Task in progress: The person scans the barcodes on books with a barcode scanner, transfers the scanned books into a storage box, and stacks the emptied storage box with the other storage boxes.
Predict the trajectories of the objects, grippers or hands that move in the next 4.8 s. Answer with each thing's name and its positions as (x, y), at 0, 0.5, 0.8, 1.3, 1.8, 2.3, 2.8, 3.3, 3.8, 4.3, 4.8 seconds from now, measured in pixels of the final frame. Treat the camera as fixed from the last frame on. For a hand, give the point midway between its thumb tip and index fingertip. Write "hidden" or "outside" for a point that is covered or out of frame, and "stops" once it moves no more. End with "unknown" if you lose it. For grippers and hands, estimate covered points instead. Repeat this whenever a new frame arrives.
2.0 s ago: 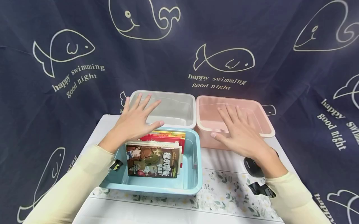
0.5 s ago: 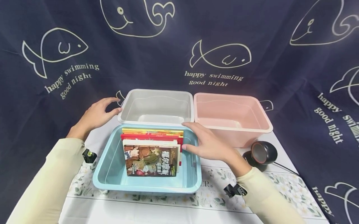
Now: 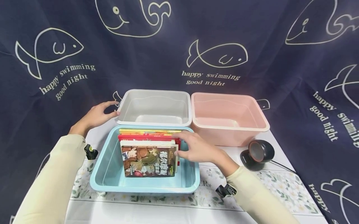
brown illustrated book: (149, 162) (149, 162) (148, 162) (147, 164) (146, 166) (145, 171) stops
right hand: (176, 144) (173, 149) (173, 149) (171, 151) (169, 154) (166, 158) (167, 157) (167, 157) (165, 155) (163, 156) (160, 163)

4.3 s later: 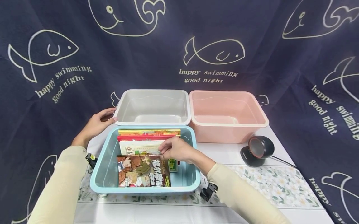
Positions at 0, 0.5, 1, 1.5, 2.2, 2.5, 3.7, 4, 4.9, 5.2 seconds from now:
brown illustrated book: (143, 172) (144, 173) (144, 173) (149, 167) (153, 149) (162, 138) (227, 132) (231, 145) (223, 169) (223, 158)
right hand: (163, 156) (160, 163) (159, 164) (163, 151) (173, 133) (185, 123) (258, 129) (259, 143) (243, 164) (246, 155)

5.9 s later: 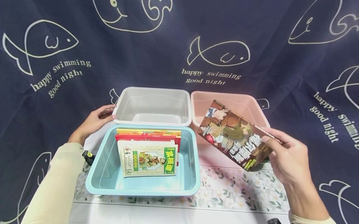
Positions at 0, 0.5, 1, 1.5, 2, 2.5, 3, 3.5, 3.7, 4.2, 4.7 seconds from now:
brown illustrated book: (236, 135) (217, 113) (191, 99) (165, 99) (152, 112) (151, 118) (153, 120) hidden hidden hidden hidden
right hand: (265, 132) (242, 104) (215, 90) (185, 88) (168, 102) (162, 115) (164, 120) (164, 121) (165, 116) (169, 123) (172, 141)

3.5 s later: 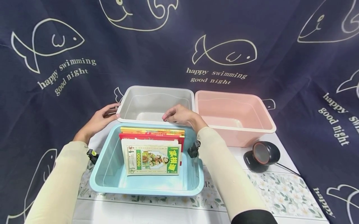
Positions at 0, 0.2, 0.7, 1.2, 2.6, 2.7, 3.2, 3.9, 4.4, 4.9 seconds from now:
cream book with green and yellow title: (154, 159) (154, 159) (154, 159) (154, 159) (152, 163) (152, 164) (152, 164) (148, 160) (162, 132) (206, 124)
right hand: (168, 120) (169, 116) (173, 123) (176, 140) (168, 153) (167, 155) (165, 157) (164, 149) (185, 123) (233, 123)

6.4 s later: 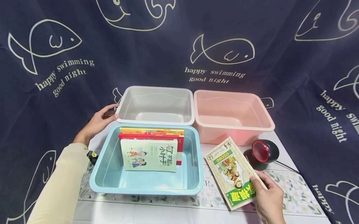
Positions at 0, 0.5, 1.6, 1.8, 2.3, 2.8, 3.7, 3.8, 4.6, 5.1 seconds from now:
cream book with green and yellow title: (233, 173) (234, 166) (225, 117) (213, 106) (183, 91) (168, 90) (149, 114) (150, 116) (147, 120) (150, 120)
right hand: (255, 172) (255, 166) (253, 116) (240, 102) (204, 84) (185, 83) (162, 108) (162, 111) (164, 121) (165, 110)

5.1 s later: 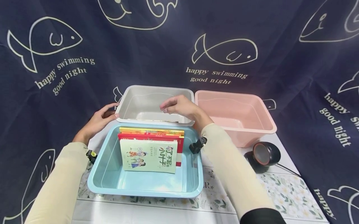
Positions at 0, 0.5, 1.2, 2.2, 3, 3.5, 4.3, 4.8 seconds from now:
pale green book with cartoon children: (149, 156) (149, 156) (149, 156) (145, 161) (146, 161) (147, 154) (172, 131) (209, 128)
right hand: (166, 110) (173, 121) (173, 142) (165, 151) (164, 153) (167, 146) (200, 124) (241, 128)

